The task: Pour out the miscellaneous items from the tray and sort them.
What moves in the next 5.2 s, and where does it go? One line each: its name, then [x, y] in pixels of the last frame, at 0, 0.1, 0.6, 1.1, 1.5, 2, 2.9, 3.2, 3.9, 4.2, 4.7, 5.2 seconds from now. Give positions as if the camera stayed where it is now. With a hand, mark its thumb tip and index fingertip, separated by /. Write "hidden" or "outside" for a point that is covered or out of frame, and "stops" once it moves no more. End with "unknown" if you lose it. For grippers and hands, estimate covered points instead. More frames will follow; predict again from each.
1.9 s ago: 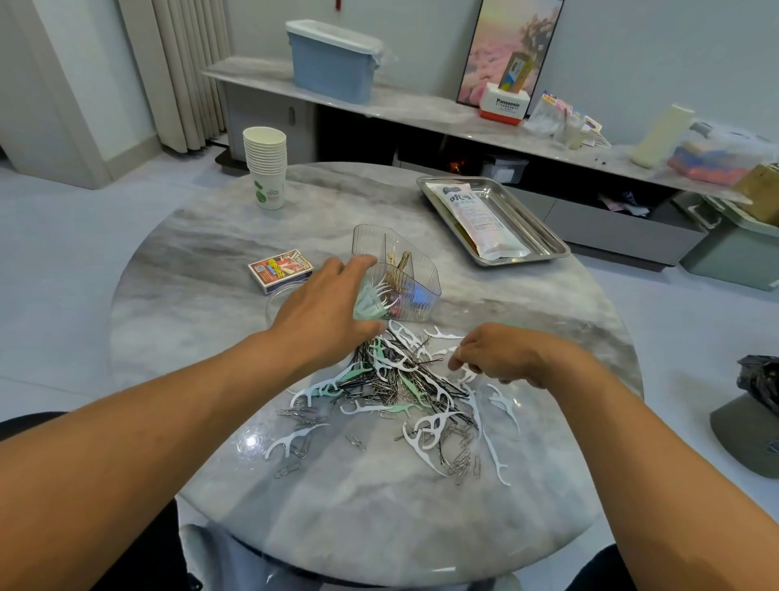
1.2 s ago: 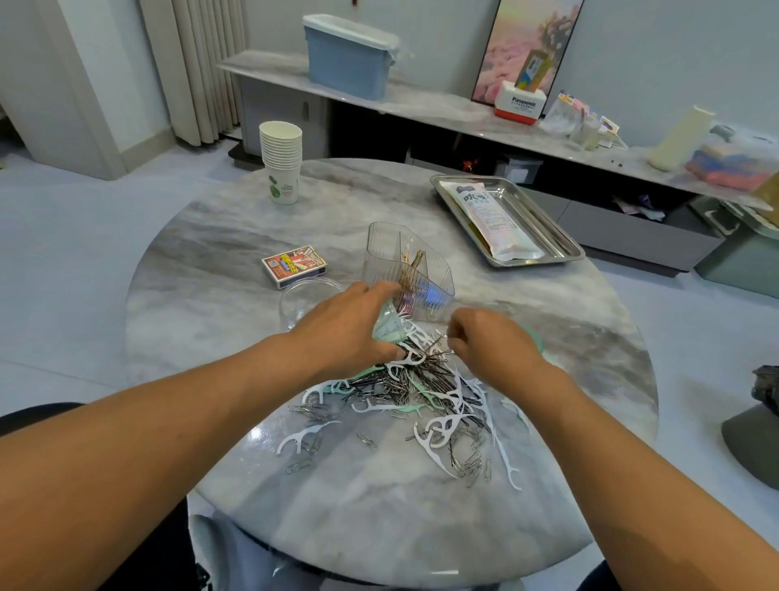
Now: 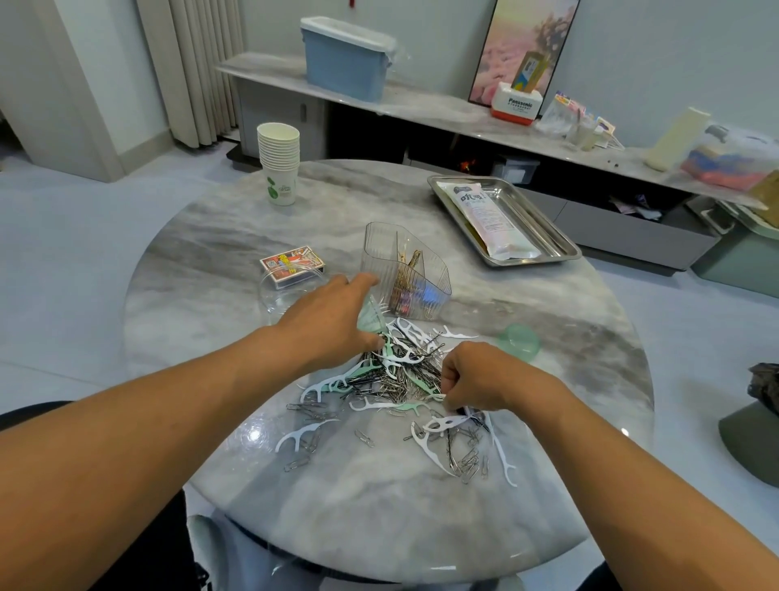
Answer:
small green plastic cup: [370, 317] [370, 318] [369, 324] [369, 324] [370, 326] [370, 326] [373, 325] [387, 328] [377, 317] [376, 319] [385, 332] [384, 334]
white floss pick: hidden hidden hidden [442, 344] [443, 335] [440, 337] [431, 324] [410, 326] hidden hidden hidden hidden
white floss pick: hidden hidden hidden hidden hidden hidden [449, 381] [449, 381] [449, 381] [447, 384] [405, 321] hidden
left hand: [387, 341]/[378, 273] [387, 341]/[377, 273] [383, 352]/[377, 282] [384, 353]/[378, 284] [387, 356]/[379, 287] [385, 356]/[380, 287] [389, 356]/[384, 285] [404, 360]/[404, 286] [390, 346]/[385, 271] [392, 348]/[383, 281] [394, 366]/[398, 295] [398, 366]/[404, 306]
right hand: [458, 403]/[454, 398] [462, 395]/[457, 394] [413, 387]/[427, 383] [439, 358]/[432, 354] [435, 343]/[438, 348] [435, 343]/[438, 347] [444, 328]/[443, 325] [415, 334]/[416, 332] [467, 396]/[455, 376] [458, 389]/[463, 385] [414, 326]/[416, 318] [481, 399]/[491, 389]

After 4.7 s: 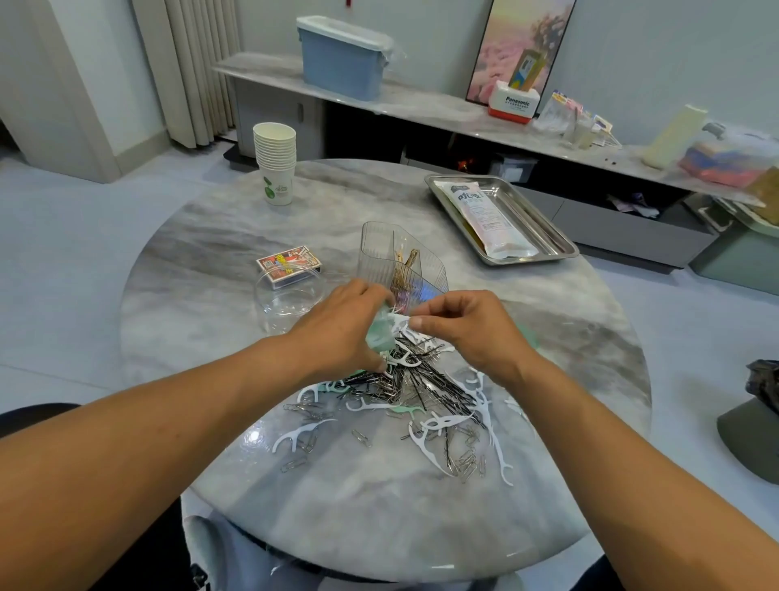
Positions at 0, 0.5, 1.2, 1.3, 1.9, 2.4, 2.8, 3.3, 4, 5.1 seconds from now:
small green plastic cup: [381, 331] [381, 333] [371, 321] [365, 319] [314, 336] [305, 319] stops
clear round plastic bowl: [287, 299] [287, 299] [287, 299] [287, 299] [258, 284] stops
bunch of white floss picks: hidden hidden [476, 395] [471, 387] [445, 381] [427, 377] [436, 374] [411, 342] [399, 346] [390, 345]
left hand: [391, 365]/[395, 295] [395, 366]/[401, 305] [382, 350]/[370, 293] [376, 346]/[361, 294] [330, 362]/[312, 291] [412, 342]/[404, 342] [386, 352]/[380, 350] [406, 328]/[407, 318] [405, 324]/[408, 331] [386, 281]/[409, 332]
right hand: [410, 325]/[412, 317] [479, 397]/[488, 388] [464, 380]/[476, 382] [461, 372]/[473, 374] [436, 369]/[446, 365] [418, 361]/[425, 358] [428, 369]/[435, 366] [416, 360]/[422, 356] [432, 324]/[432, 324] [409, 318]/[413, 319]

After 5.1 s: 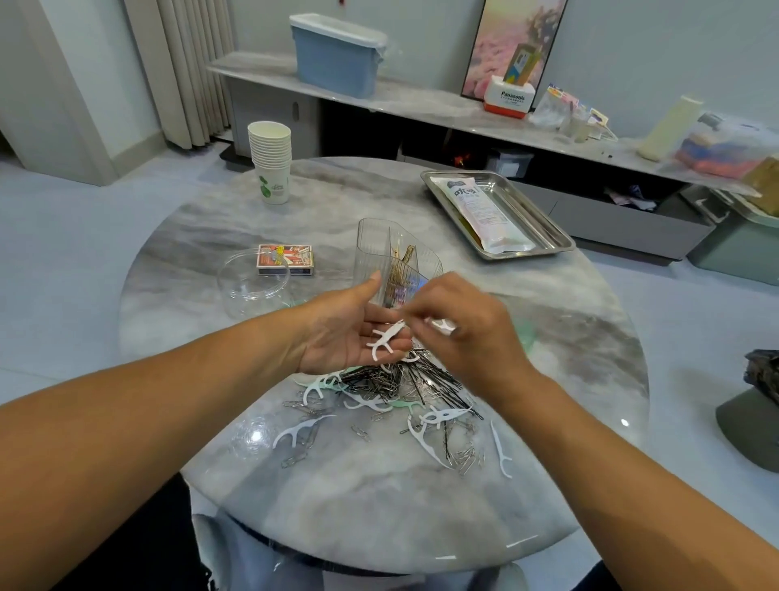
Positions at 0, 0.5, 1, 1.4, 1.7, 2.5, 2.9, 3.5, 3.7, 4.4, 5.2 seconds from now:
bunch of white floss picks: [387, 340] [387, 343] [381, 340] [379, 341] [394, 340] [363, 337] [383, 364] [370, 351] [369, 356] [381, 368] [365, 340]
left hand: [383, 277]/[406, 327] [399, 342]/[422, 330] [392, 308]/[407, 327] [380, 272]/[411, 330] [399, 293]/[411, 324] [390, 276]/[393, 340] [408, 285]/[426, 361] [394, 298]/[406, 340] [394, 301]/[404, 351] [401, 292]/[418, 363] [392, 319]/[411, 324]
right hand: [405, 313]/[409, 314] [413, 359]/[397, 323] [441, 294]/[435, 290] [406, 327]/[381, 307] [405, 302]/[404, 325] [429, 321]/[427, 312] [410, 348]/[409, 333] [440, 430]/[442, 406] [446, 418]/[453, 409] [410, 349]/[404, 335] [425, 435]/[446, 419]

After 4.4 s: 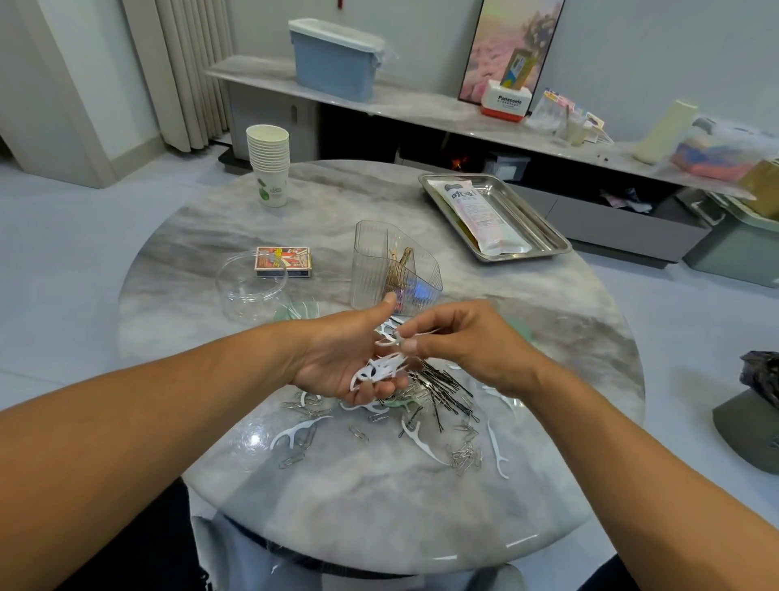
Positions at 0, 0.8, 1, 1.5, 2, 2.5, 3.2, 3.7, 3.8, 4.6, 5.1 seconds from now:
bunch of white floss picks: [379, 369] [363, 341] [368, 345] [369, 367] [356, 345] [365, 347] [372, 324] [354, 348] [358, 352] [387, 341] [395, 327]
left hand: [398, 293]/[416, 364] [390, 320]/[408, 325] [397, 319]/[411, 329] [390, 301]/[405, 364] [375, 281]/[397, 334] [389, 350]/[403, 340] [377, 332]/[380, 335] [382, 332]/[395, 332] [390, 327]/[399, 333] [427, 325]/[425, 343] [417, 341]/[420, 336]
right hand: [407, 350]/[401, 336] [422, 435]/[443, 420] [425, 442]/[432, 426] [407, 365]/[402, 360] [409, 394]/[413, 382] [428, 385]/[418, 381] [410, 396]/[415, 382] [426, 337]/[426, 343] [427, 324]/[425, 334] [399, 318]/[393, 326] [411, 309]/[400, 316]

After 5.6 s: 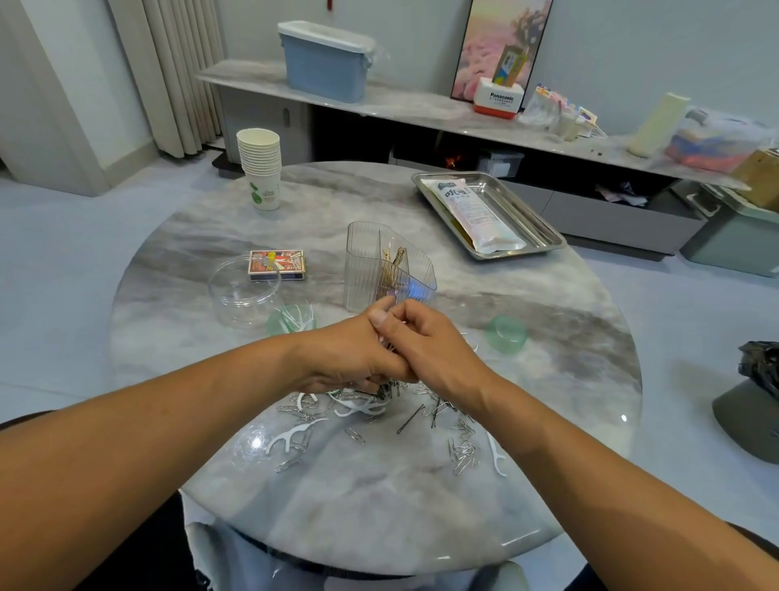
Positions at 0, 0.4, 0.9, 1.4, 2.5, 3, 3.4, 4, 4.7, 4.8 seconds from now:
small green plastic cup: [291, 322] [291, 322] [291, 322] [291, 322] [291, 322] [293, 338] [304, 333] [355, 317] [357, 326] [358, 326]
bunch of white floss picks: [387, 330] [386, 333] [387, 328] [383, 323] [384, 322] [395, 305] [393, 301] [384, 289] [369, 317] [367, 316]
left hand: [412, 382]/[418, 314] [419, 358]/[420, 346] [417, 345]/[415, 360] [411, 348]/[398, 329] [392, 340]/[390, 348] [306, 359]/[290, 282] [323, 352]/[304, 307] [376, 349]/[365, 298] [379, 356]/[379, 300] [380, 355]/[377, 298]
right hand: [371, 312]/[381, 334] [381, 309]/[394, 322] [399, 304]/[393, 330] [385, 314]/[401, 325] [380, 326]/[383, 322] [404, 300]/[406, 305] [403, 300]/[406, 307] [397, 291]/[398, 295] [385, 299]/[383, 294] [394, 298]/[388, 292]

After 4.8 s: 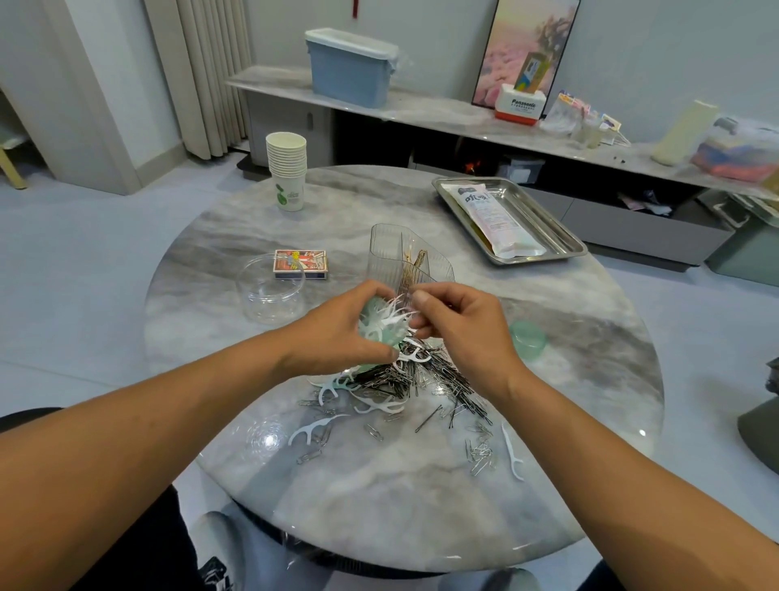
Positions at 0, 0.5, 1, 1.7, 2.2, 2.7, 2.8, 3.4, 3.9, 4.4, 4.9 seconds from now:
small green plastic cup: [382, 324] [333, 316] [330, 318] [326, 320] [326, 320] [326, 320] [326, 320] [326, 320] [326, 320] [326, 320] hidden
bunch of white floss picks: [389, 316] [337, 302] [331, 307] [322, 315] [322, 315] [322, 315] [322, 315] [322, 315] [322, 315] [322, 315] hidden
white floss pick: hidden hidden hidden hidden [532, 393] [532, 393] [537, 385] [544, 381] [475, 329] [439, 336] [419, 317]
white floss pick: hidden hidden hidden hidden hidden [424, 368] [425, 369] [430, 347] [416, 343] [424, 340] [407, 320]
left hand: [401, 354]/[399, 298] [355, 337]/[334, 286] [372, 333]/[348, 261] [425, 366]/[415, 322] [424, 359]/[436, 353] [409, 368]/[414, 353] [411, 369]/[415, 355] [421, 342]/[416, 344] [399, 342]/[410, 334] [423, 351]/[439, 323] [398, 316]/[404, 317]
right hand: [416, 298]/[411, 292] [470, 337]/[453, 328] [474, 370]/[462, 345] [451, 352]/[435, 353] [499, 381]/[483, 340] [531, 391]/[522, 363] [544, 397]/[546, 386] [536, 378]/[543, 378] [468, 339]/[458, 335] [433, 344]/[428, 336] [446, 344]/[448, 337]

